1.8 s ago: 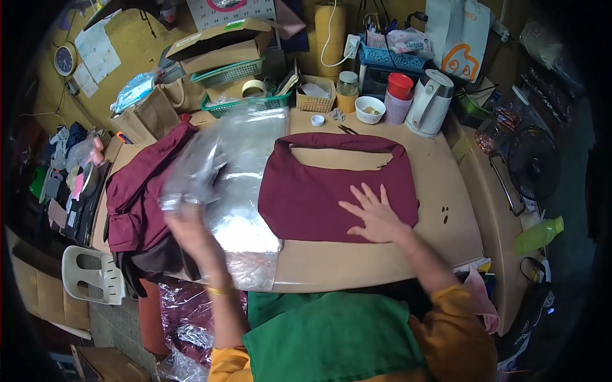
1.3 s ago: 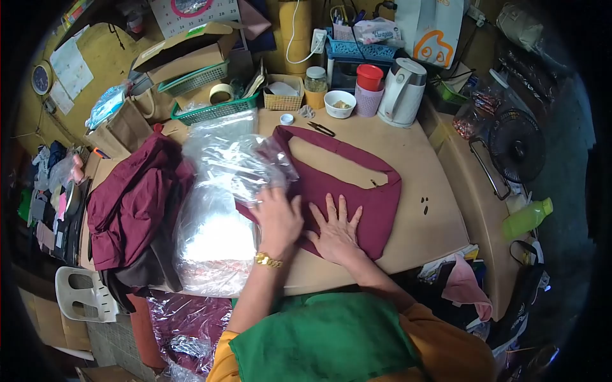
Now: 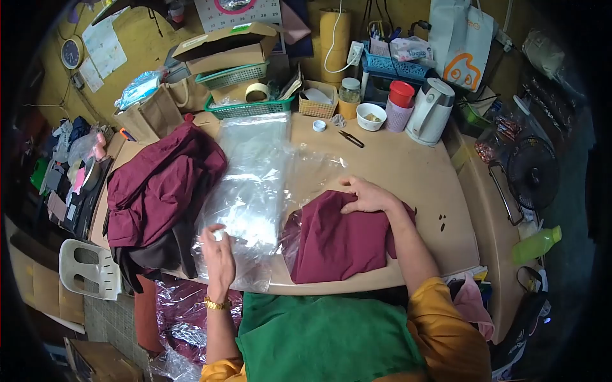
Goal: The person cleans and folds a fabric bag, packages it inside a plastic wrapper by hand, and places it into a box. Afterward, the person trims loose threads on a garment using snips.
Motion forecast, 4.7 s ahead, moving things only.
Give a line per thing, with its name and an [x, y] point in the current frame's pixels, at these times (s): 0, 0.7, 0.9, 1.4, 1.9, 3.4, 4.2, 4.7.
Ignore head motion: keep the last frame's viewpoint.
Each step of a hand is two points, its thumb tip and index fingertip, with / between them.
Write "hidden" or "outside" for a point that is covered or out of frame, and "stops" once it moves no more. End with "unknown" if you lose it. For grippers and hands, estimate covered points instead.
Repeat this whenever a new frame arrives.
maroon fabric shoulder bag: [339, 239] [365, 247] [398, 198] [411, 166] [286, 208] [346, 189] stops
clear plastic wrapper: [268, 205] [277, 198] [277, 192] [274, 179] [285, 202] [350, 213] [358, 209] [359, 211]
left hand: [231, 235]/[224, 230] [265, 202]/[257, 203] [254, 188]/[238, 164] [283, 196]/[296, 180] [334, 232]/[358, 199] [362, 310]/[383, 268] [345, 283]/[359, 260] [278, 222]/[259, 208]
right hand: [343, 211]/[341, 196] [389, 236]/[388, 221] [429, 204]/[429, 192] [437, 180]/[441, 172] [312, 210]/[315, 196] [317, 224]/[311, 196] [305, 239]/[288, 215] [290, 228]/[285, 193]

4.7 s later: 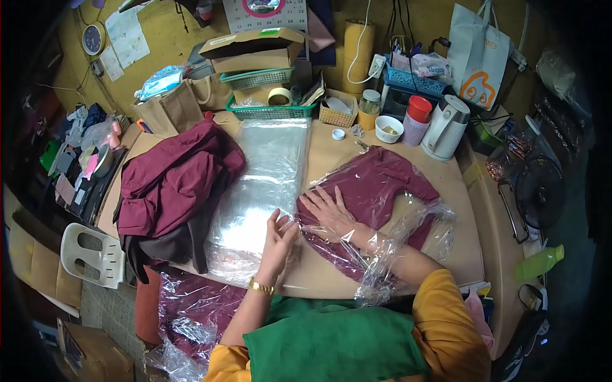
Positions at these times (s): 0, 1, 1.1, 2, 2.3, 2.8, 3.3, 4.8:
maroon fabric shoulder bag: [361, 201] [353, 231] [352, 232] [332, 230] [327, 231] [330, 216] [264, 213] [292, 233]
clear plastic wrapper: [373, 220] [370, 235] [370, 236] [353, 235] [351, 233] [353, 222] [324, 216] [332, 227]
left hand: [296, 225]/[276, 209] [297, 258]/[284, 237] [297, 259]/[284, 238] [282, 251]/[255, 239] [278, 262]/[265, 248] [276, 223]/[280, 226] [223, 256]/[227, 265] [263, 165]/[255, 177]
right hand: [306, 231]/[303, 197] [338, 201]/[343, 173] [337, 200]/[345, 171] [319, 189]/[326, 161] [339, 222]/[333, 198] [383, 215]/[382, 224] [442, 228]/[435, 235] [428, 174]/[431, 177]

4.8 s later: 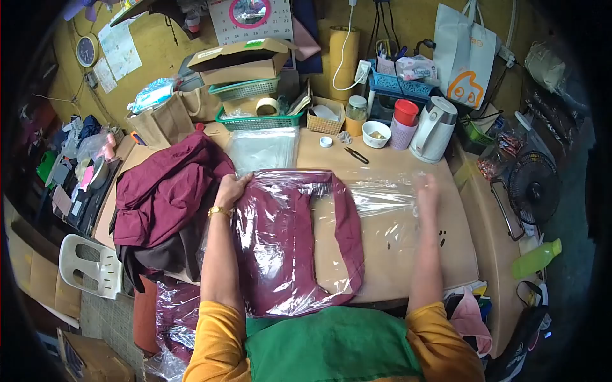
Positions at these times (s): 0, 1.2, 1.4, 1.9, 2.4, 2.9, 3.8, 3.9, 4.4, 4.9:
maroon fabric shoulder bag: [282, 241] [286, 234] [286, 234] [287, 234] [287, 235] [287, 235] [286, 233] [279, 223] [247, 231] [258, 242]
clear plastic wrapper: [320, 234] [327, 237] [327, 237] [326, 238] [332, 239] [335, 237] [305, 212] [296, 178] [301, 222] [292, 236]
left hand: [251, 175]/[244, 186] [283, 197]/[264, 177] stops
right hand: [416, 177]/[419, 180] [389, 208]/[399, 200] [370, 214]/[376, 201] [357, 217]/[365, 213] [418, 197]/[428, 195] [418, 198]/[432, 187] [340, 95]/[329, 73] [322, 13]/[311, 5] [410, 187]/[411, 192] [369, 195]/[370, 204]

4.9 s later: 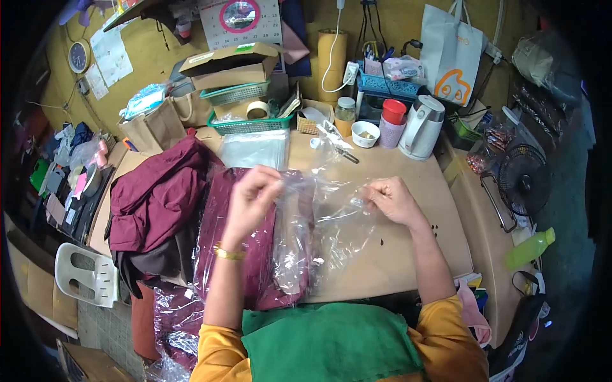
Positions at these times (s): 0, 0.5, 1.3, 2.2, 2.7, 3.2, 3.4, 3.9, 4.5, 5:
maroon fabric shoulder bag: [253, 239] [253, 239] [262, 248] [266, 251] [265, 250] [258, 236] stops
clear plastic wrapper: [287, 234] [288, 232] [284, 228] [292, 235] [283, 231] [275, 241] stops
left hand: [281, 188]/[280, 190] [232, 201]/[229, 187] [174, 174]/[182, 169] [224, 195]/[212, 196] [199, 181]/[195, 181] [319, 214]/[310, 175] [300, 221]/[290, 188] [309, 238]/[299, 221] [302, 235]/[310, 221] [307, 231]/[305, 228]
right hand: [360, 191]/[361, 200] [398, 191]/[401, 188] [421, 170]/[414, 173] [438, 185]/[425, 185] [397, 185]/[399, 185] [306, 215]/[307, 211] [322, 195]/[323, 196] [316, 204]/[311, 193] [310, 203]/[309, 202] [315, 216]/[318, 192]

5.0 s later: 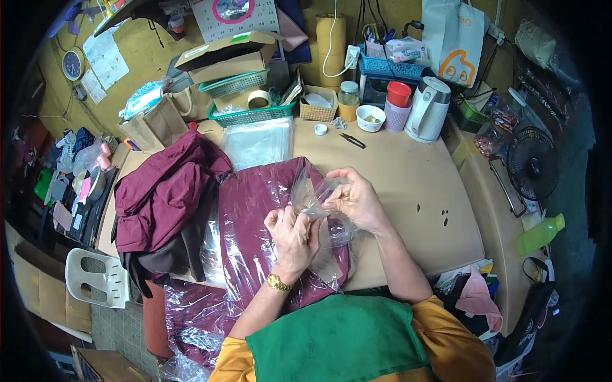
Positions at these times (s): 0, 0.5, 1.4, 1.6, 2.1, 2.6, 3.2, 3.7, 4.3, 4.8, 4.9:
clear plastic wrapper: [284, 231] [283, 231] [282, 231] [280, 231] [281, 231] [282, 231] [283, 231] [284, 230] [286, 229] [300, 226] [299, 225]
left hand: [315, 221]/[313, 218] [322, 232]/[316, 231] [319, 226]/[319, 220] [308, 222]/[310, 219] [318, 230]/[316, 225] [320, 232]/[319, 226] [329, 232]/[326, 229] [332, 229]/[326, 218] [325, 224]/[324, 226] [283, 232]/[264, 212] [283, 231]/[264, 212]
right hand: [323, 205]/[325, 179] [335, 184]/[331, 180] [316, 213]/[319, 222] [330, 224]/[335, 218] [321, 224]/[326, 225] [330, 225]/[330, 221] [329, 222]/[328, 228] [333, 217]/[332, 223] [354, 192]/[356, 196] [351, 230]/[360, 218] [352, 223]/[365, 203]

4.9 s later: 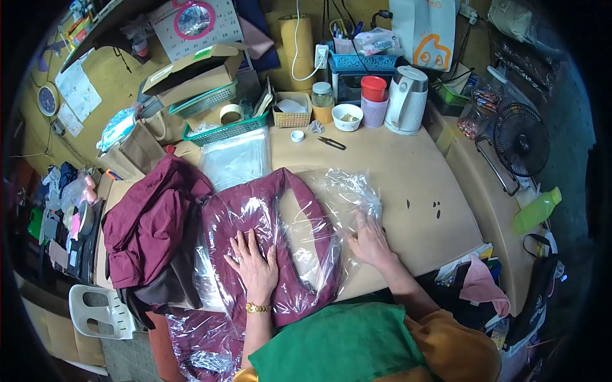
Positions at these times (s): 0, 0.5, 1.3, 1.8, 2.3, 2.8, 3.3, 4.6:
maroon fabric shoulder bag: [263, 244] [263, 244] [263, 244] [263, 244] [263, 244] [314, 263] [348, 218] [343, 218]
clear plastic wrapper: [287, 239] [288, 237] [303, 240] [288, 241] [295, 237] [308, 204] [302, 228] [291, 236]
right hand: [341, 232]/[351, 209] [347, 214]/[356, 187] [437, 193]/[439, 194] [334, 188]/[329, 187] [382, 182]/[386, 164] [374, 177]/[372, 163] [386, 183]/[394, 161] [314, 192]/[316, 170]

